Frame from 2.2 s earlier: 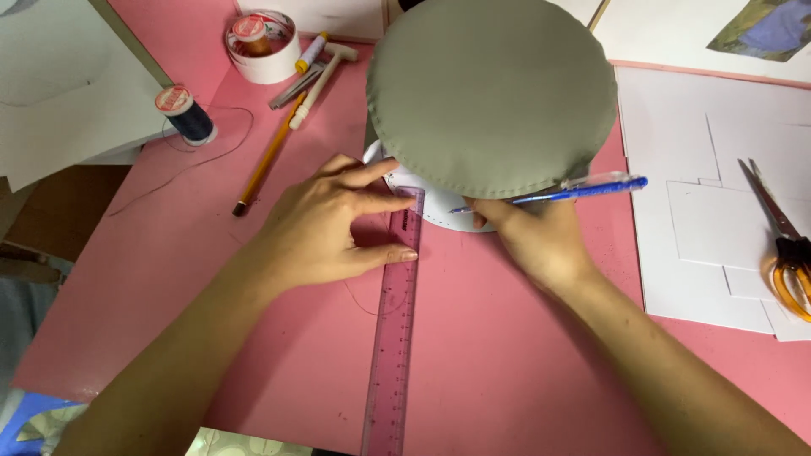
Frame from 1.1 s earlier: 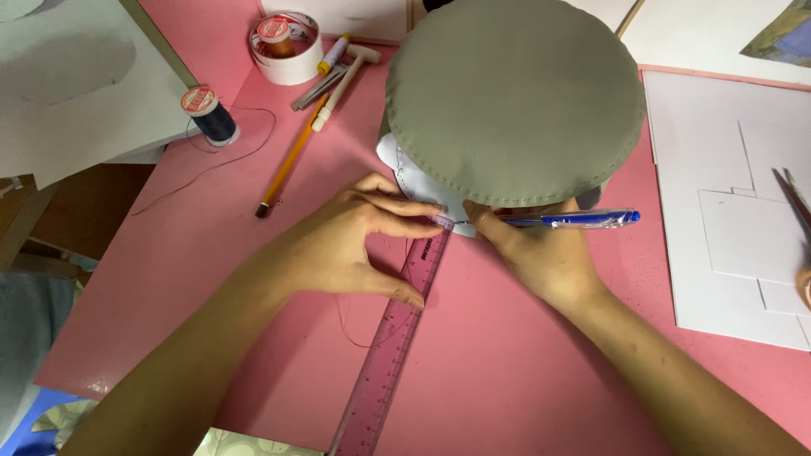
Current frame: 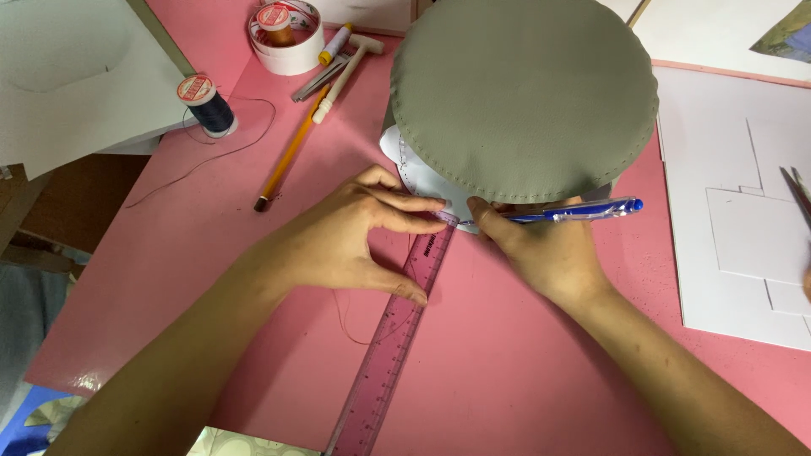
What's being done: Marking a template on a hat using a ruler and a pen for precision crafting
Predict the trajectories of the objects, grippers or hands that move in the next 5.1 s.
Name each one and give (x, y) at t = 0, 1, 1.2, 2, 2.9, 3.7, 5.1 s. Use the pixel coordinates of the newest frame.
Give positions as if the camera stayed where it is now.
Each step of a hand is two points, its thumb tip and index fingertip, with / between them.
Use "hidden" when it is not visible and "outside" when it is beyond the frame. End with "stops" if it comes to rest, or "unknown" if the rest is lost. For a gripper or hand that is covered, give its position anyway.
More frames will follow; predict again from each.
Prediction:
pink transparent ruler: (390, 337) (390, 336) (390, 337) (407, 343) (410, 346) stops
right hand: (477, 202)/(491, 231) (476, 200)/(498, 227) (479, 203)/(507, 230) (493, 193)/(511, 221) (482, 202)/(503, 226) (483, 202)/(501, 228) (484, 206)/(513, 232)

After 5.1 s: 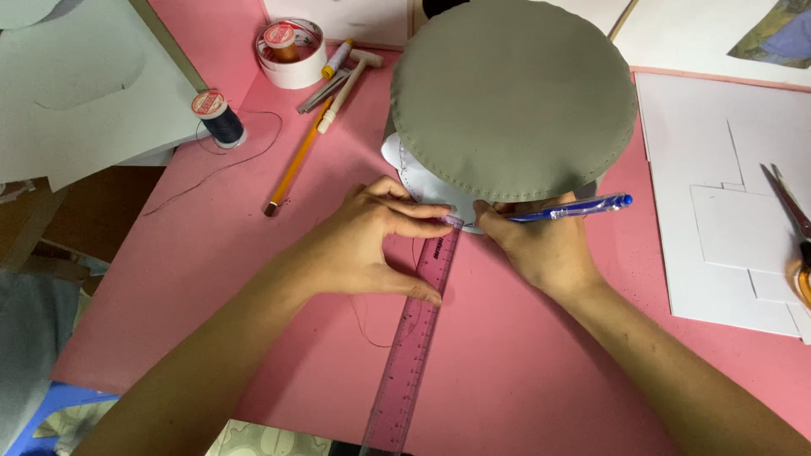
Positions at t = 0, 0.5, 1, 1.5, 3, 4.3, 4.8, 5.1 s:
pink transparent ruler: (412, 342) (412, 340) (430, 343) (428, 339) (426, 346) stops
blue ballpoint pen: (549, 213) (549, 212) (560, 214) (560, 210) (556, 212) (563, 209) (543, 194) (538, 191)
right hand: (481, 206)/(508, 229) (479, 202)/(504, 232) (489, 202)/(505, 231) (489, 201)/(519, 229) (489, 207)/(521, 238) (464, 197)/(486, 198) (472, 202)/(498, 220) (473, 209)/(500, 221)

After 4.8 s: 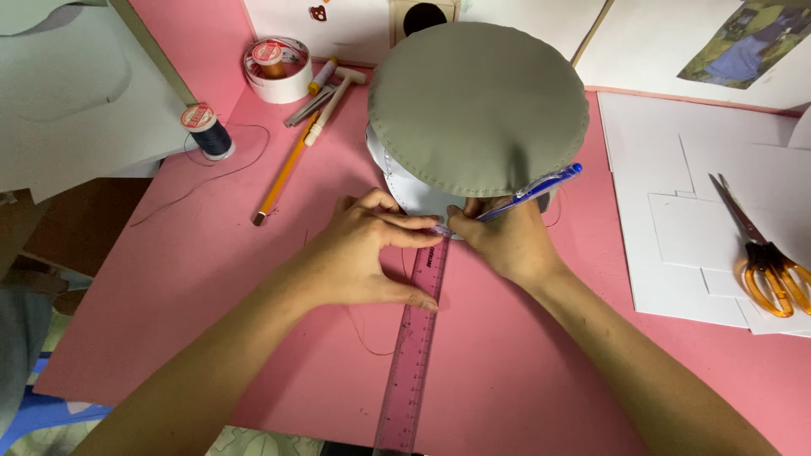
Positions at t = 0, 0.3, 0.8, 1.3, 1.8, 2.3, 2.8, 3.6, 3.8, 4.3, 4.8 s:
pink transparent ruler: (412, 345) (412, 345) (411, 345) (416, 345) (428, 345) (429, 342) (427, 344) (427, 348) (425, 347) (420, 353) (456, 362)
blue ballpoint pen: (517, 201) (512, 199) (512, 201) (552, 215) (547, 208) (534, 207) (531, 210) (528, 209) (526, 212) (578, 234) (520, 234)
left hand: (430, 312)/(441, 239) (431, 311)/(441, 240) (433, 315)/(437, 246) (434, 321)/(441, 242) (442, 324)/(448, 245) (443, 322)/(445, 245) (442, 321)/(445, 246) (442, 321)/(446, 245) (441, 323)/(445, 247) (441, 313)/(451, 237) (473, 327)/(466, 248)
right hand: (453, 210)/(477, 226) (454, 216)/(479, 227) (449, 220)/(466, 227) (476, 216)/(484, 206) (464, 204)/(487, 209) (462, 220)/(486, 205) (457, 207)/(473, 218) (459, 212)/(475, 225) (453, 215)/(476, 223) (489, 238)/(507, 249) (470, 227)/(484, 226)

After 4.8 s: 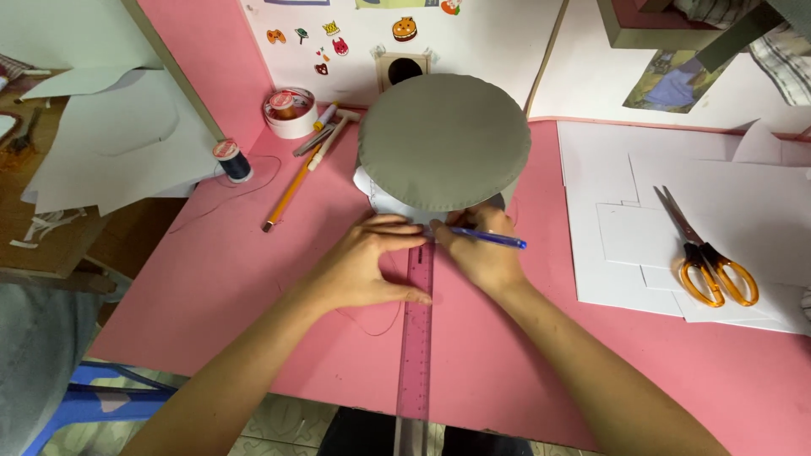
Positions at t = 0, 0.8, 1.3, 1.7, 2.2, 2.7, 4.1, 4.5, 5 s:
blue ballpoint pen: (476, 234) (488, 227) (495, 222) (493, 222) (491, 225) (490, 223) (478, 201) (479, 200) (498, 205)

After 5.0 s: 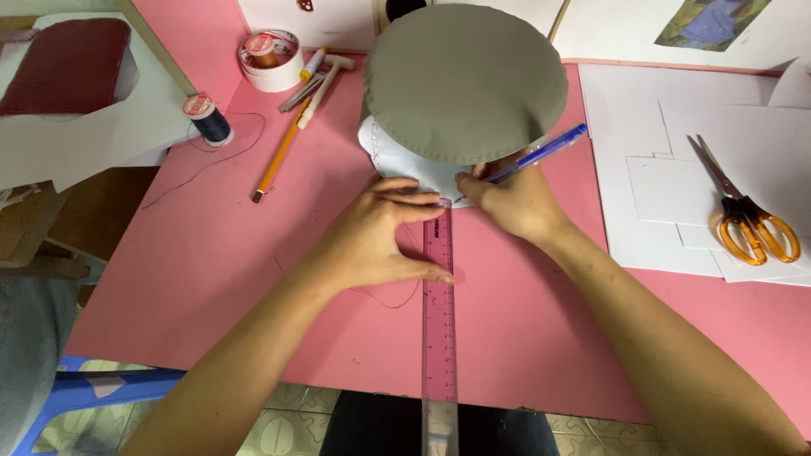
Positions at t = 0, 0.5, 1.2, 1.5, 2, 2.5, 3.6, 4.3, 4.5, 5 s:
pink transparent ruler: (438, 312) (461, 307) (459, 298) (459, 299) (460, 302) (459, 302) (448, 300) (455, 300) (460, 306) (453, 307)
blue ballpoint pen: (523, 162) (538, 189) (531, 196) (531, 192) (528, 192) (527, 191) (588, 184) (537, 207) (540, 203) (541, 226)
left hand: (446, 286)/(443, 212) (461, 284)/(450, 210) (463, 284)/(450, 209) (463, 284)/(450, 209) (462, 284)/(451, 210) (463, 283)/(450, 209) (453, 274)/(444, 204) (454, 275)/(445, 205) (460, 285)/(449, 206) (456, 289)/(450, 208)
right hand: (455, 183)/(472, 191) (473, 191)/(480, 186) (471, 185)/(479, 198) (469, 184)/(479, 198) (471, 188)/(480, 201) (473, 190)/(481, 202) (520, 159)/(546, 129) (494, 190)/(515, 189) (491, 177)/(519, 188) (478, 207)/(488, 207)

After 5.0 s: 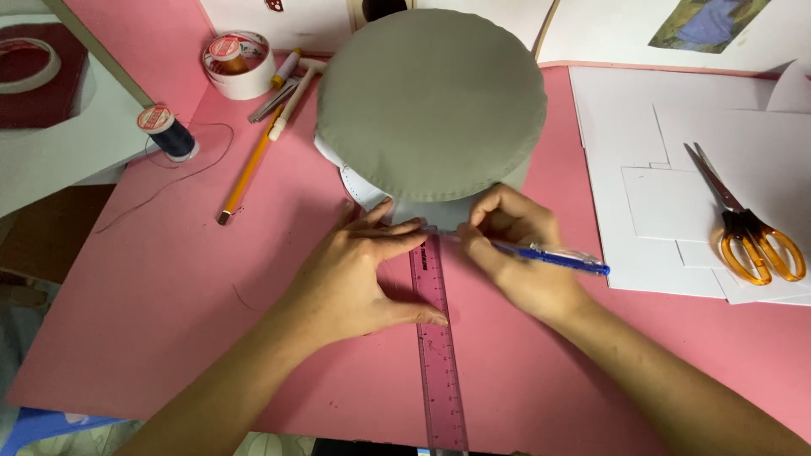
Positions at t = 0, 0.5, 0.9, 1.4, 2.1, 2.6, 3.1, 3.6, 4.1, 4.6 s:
pink transparent ruler: (437, 342) (437, 343) (436, 342) (436, 344) (438, 342) (436, 344) (437, 346) (448, 346) (462, 341) (464, 341)
blue ballpoint pen: (532, 253) (522, 237) (517, 242) (516, 241) (516, 241) (513, 243) (513, 243) (548, 248) (540, 232) (536, 227)
left hand: (440, 322)/(433, 231) (441, 322)/(428, 228) (440, 321)/(428, 227) (440, 321)/(428, 227) (439, 321)/(429, 228) (439, 322)/(429, 230) (441, 323)/(428, 230) (448, 323)/(433, 229) (462, 316)/(436, 233) (464, 318)/(442, 231)
right hand: (463, 231)/(473, 232) (460, 211)/(482, 239) (458, 212)/(483, 241) (459, 214)/(480, 243) (458, 214)/(479, 241) (456, 219)/(478, 244) (457, 217)/(478, 244) (494, 205)/(510, 243) (481, 202)/(504, 234) (485, 203)/(509, 236)

